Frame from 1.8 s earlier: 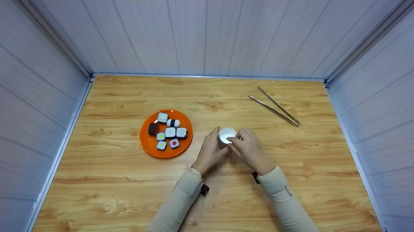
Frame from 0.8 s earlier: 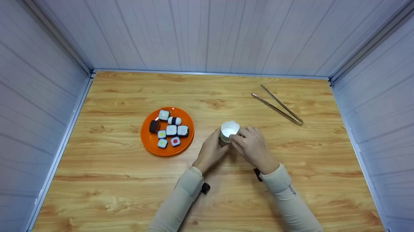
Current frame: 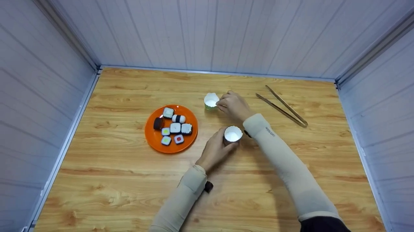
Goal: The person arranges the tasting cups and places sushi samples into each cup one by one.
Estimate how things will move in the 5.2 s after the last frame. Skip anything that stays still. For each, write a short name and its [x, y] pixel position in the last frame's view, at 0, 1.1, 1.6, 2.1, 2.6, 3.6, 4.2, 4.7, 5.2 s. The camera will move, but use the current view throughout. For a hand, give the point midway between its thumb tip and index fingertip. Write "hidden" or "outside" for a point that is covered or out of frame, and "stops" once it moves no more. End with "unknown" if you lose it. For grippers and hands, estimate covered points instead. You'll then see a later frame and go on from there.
pale patterned paper cup: [233, 135] [232, 135] [232, 135] [233, 134] [239, 111] [228, 102] stops
right hand: [215, 104] [227, 121] [236, 137] [238, 137] [243, 114] [231, 104] [237, 138] [234, 142] [233, 142]

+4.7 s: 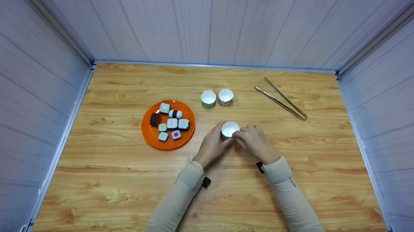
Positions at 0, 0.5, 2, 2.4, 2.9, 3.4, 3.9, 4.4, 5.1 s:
white patterned paper cup: [230, 130] [230, 130] [244, 96] stops
green paper cup: hidden hidden [230, 131] [230, 131] [230, 131] [230, 130] [229, 130] [230, 130] [238, 118]
right hand: [231, 137] [231, 137] [242, 102] [239, 101] [239, 105] [235, 132] [231, 137] [232, 137] [239, 125]

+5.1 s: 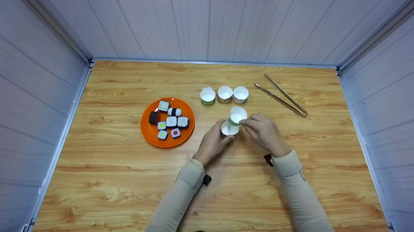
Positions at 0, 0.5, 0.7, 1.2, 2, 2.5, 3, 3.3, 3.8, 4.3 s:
green paper cup: [237, 116] [261, 93] [259, 94] [256, 95] stops
pale patterned paper cup: [229, 130] [230, 128] [230, 128] [230, 128] [230, 128] [229, 128] [232, 125] [229, 114] [212, 110] [209, 112]
right hand: [239, 123] [260, 99] [257, 100] [254, 100] [242, 121] [232, 134] [233, 132] [230, 122] [216, 114] [213, 114]

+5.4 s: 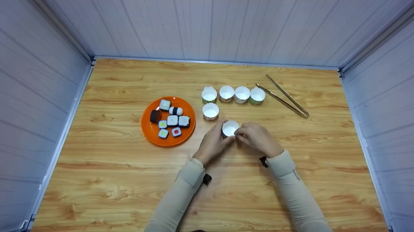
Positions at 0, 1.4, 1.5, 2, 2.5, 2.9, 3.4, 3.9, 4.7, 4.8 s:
pale patterned paper cup: [230, 129] [238, 108] [236, 107] [229, 111] stops
green paper cup: hidden [230, 130] [230, 130] [230, 131] [230, 131] [230, 131] [230, 131] [230, 131] [242, 120] [247, 114]
right hand: [234, 134] [239, 115] [237, 114] [230, 116] [229, 116] [233, 124] [232, 136] [231, 138] [242, 128] [246, 122]

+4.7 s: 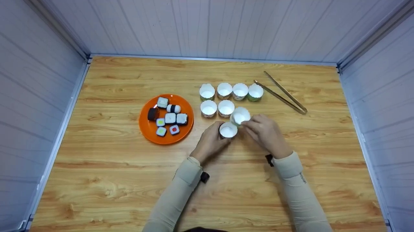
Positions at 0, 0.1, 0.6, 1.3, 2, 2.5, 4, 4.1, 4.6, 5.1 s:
green paper cup: [240, 117] [246, 111] [244, 108] stops
white patterned paper cup: [228, 131] [228, 131] [228, 131] [228, 131] [228, 130] [229, 130] [258, 108] stops
left hand: [226, 130] [226, 130] [226, 130] [225, 130] [225, 130] [225, 130] [225, 130] [225, 130] [224, 130] [211, 139]
right hand: [240, 125] [244, 119] [243, 114] [242, 114] [233, 134] [230, 137] [257, 114] [257, 114] [257, 117] [259, 127]

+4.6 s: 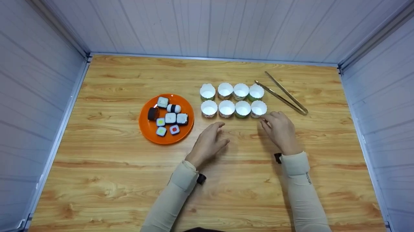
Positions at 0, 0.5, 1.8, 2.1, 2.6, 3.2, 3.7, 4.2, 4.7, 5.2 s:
metal tongs: [284, 95] [284, 95] [284, 94] [284, 95] [284, 94] [281, 97] [256, 116] [227, 125] [215, 128] [208, 126]
left hand: [225, 130] [211, 140] [146, 133] stops
right hand: [258, 118] [260, 128] [283, 95] [282, 97] [284, 95] [284, 103] [258, 120] [229, 127] [215, 128] [210, 128]

